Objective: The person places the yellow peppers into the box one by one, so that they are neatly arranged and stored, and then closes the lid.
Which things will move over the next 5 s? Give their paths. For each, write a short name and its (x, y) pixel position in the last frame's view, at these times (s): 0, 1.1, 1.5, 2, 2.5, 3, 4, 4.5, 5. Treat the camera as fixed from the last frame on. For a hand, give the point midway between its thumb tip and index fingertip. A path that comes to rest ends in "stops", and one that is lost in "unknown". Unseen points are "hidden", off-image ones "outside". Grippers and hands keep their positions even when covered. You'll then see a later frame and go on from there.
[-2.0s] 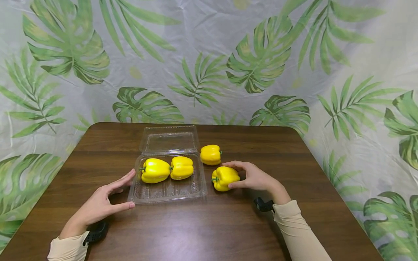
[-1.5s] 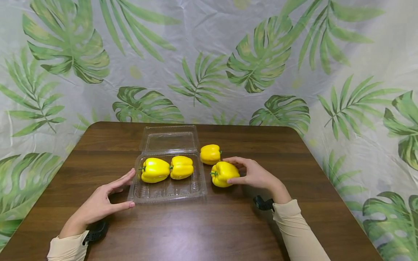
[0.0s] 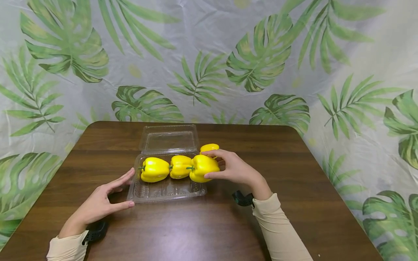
yellow bell pepper: (204, 168) (192, 170) (190, 174) (187, 178) (187, 180) (185, 182) stops
right hand: (206, 166) (193, 168) (190, 170) (187, 174) (187, 177) (187, 181) (186, 179) (186, 180) (186, 183)

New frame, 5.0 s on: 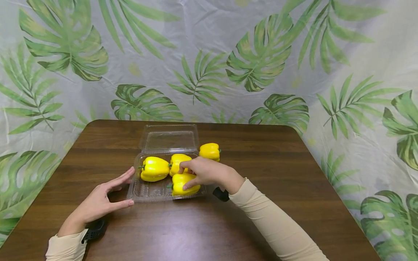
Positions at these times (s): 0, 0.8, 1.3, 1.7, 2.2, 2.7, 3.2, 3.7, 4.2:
right hand: (186, 182) (186, 182) (190, 174) (198, 160) (206, 152) (207, 154) (210, 153) (213, 152) (218, 153)

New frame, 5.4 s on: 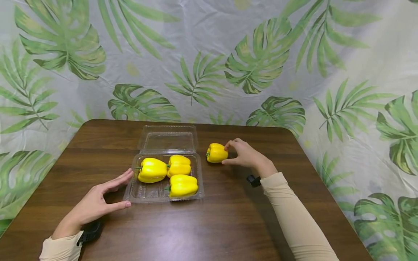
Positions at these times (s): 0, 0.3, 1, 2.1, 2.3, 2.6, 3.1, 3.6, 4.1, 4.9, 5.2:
yellow bell pepper: (217, 153) (217, 153) (217, 153) (216, 151) (215, 150) (212, 148) (202, 149) (194, 152) (183, 159) (166, 169) (161, 175)
right hand: (226, 156) (223, 151) (220, 152) (218, 150) (218, 148) (214, 147) (205, 148) (196, 151) (186, 158) (169, 167) (164, 172)

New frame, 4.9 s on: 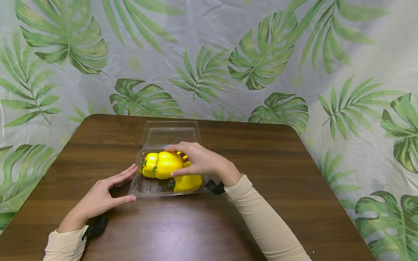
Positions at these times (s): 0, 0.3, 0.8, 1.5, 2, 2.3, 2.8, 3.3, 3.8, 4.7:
yellow bell pepper: (168, 165) (164, 171) (159, 176) (156, 179) (155, 180) stops
right hand: (172, 163) (167, 168) (161, 174) (158, 176) (156, 178) (156, 178) (156, 177) (155, 178) (155, 179) (159, 181)

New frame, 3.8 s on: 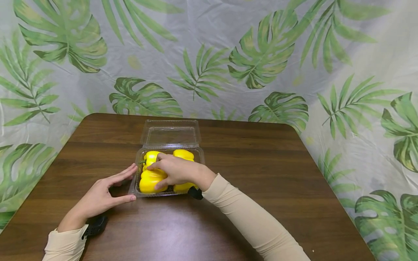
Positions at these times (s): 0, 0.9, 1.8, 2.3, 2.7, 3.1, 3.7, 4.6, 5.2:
yellow bell pepper: (153, 181) (154, 182) (166, 184) stops
left hand: (141, 181) (142, 181) (139, 178) (135, 151) (142, 144) (146, 146) (146, 145) (145, 135) (142, 127)
right hand: (155, 178) (159, 180) (172, 165) (203, 141) (206, 142) (203, 145) (203, 144) (205, 134) (207, 127)

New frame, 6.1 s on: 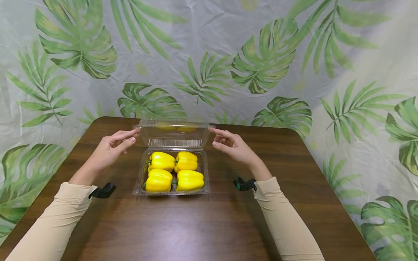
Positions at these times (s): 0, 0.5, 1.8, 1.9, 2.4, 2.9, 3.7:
left hand: (142, 135) (139, 152) (150, 173) (151, 173) (153, 169) stops
right hand: (215, 137) (215, 154) (217, 171) (217, 171) (214, 166) stops

